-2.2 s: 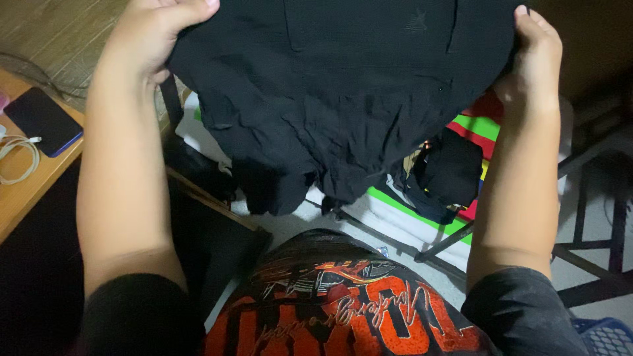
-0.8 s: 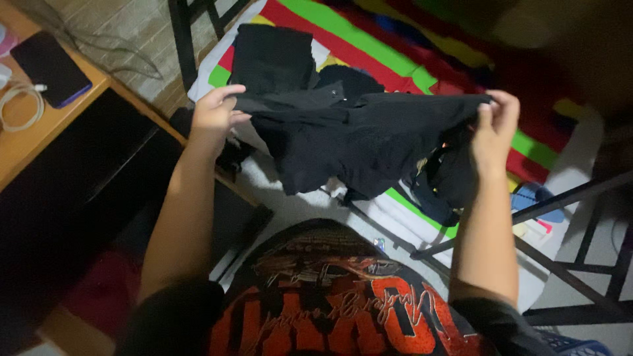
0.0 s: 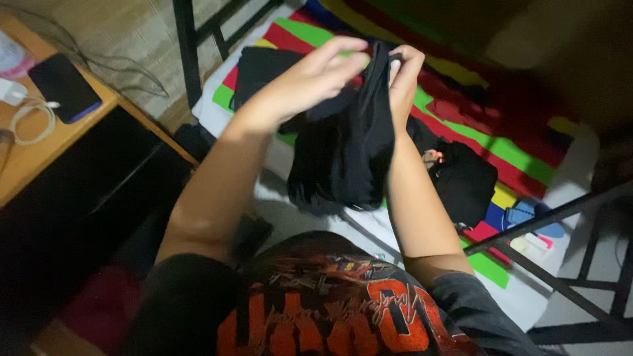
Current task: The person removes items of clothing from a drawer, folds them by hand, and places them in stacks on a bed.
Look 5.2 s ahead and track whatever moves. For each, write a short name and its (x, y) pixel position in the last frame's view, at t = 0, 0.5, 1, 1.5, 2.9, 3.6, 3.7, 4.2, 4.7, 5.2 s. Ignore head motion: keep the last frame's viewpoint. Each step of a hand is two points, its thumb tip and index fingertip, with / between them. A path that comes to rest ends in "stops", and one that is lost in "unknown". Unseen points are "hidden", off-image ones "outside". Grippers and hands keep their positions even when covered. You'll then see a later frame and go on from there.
black shorts: (351, 138) (362, 125) (309, 202) (341, 60) (343, 132) (380, 192) (380, 199) (415, 183) (444, 177) (482, 152)
left hand: (350, 72)/(357, 46) (319, 117)/(306, 114) (280, 191)/(259, 189) (281, 73)/(281, 69) (282, 103)/(284, 88) (349, 165)/(336, 166) (348, 175)/(342, 174) (395, 173)/(375, 158) (412, 157)/(397, 154) (388, 163)/(378, 160)
right hand: (397, 60)/(398, 57) (437, 81)/(439, 74) (342, 185)/(338, 191) (404, 79)/(411, 85) (410, 120)/(429, 93) (418, 196)/(415, 185) (429, 206)/(423, 196) (438, 202)/(446, 188) (476, 192)/(481, 182) (480, 171)/(479, 171)

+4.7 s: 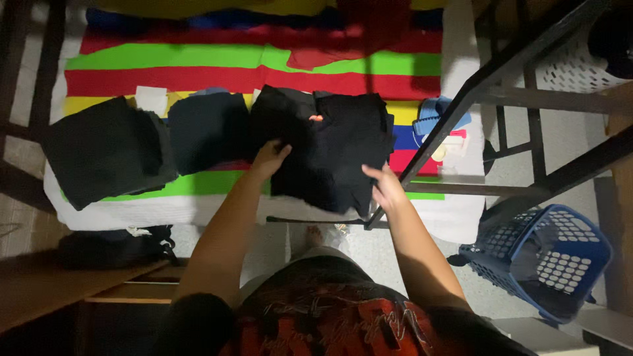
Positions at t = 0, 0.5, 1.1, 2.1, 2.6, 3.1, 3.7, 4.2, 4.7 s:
black shorts: (331, 158) (361, 97) (351, 115) hidden hidden hidden hidden hidden hidden
dark folded garment: hidden hidden hidden (190, 322) (190, 322) (188, 334) (179, 301) (168, 336) (173, 329)
left hand: (291, 149)/(279, 148) (271, 168)/(263, 165) (256, 182)/(247, 179) outside outside outside outside outside outside
right hand: (364, 168)/(366, 151) (366, 125)/(367, 122) (361, 136)/(349, 144) (243, 309)/(246, 301) (196, 353)/(208, 341) (194, 339)/(209, 334) (174, 302)/(167, 288) (212, 351)/(192, 355) (205, 343)/(187, 350)

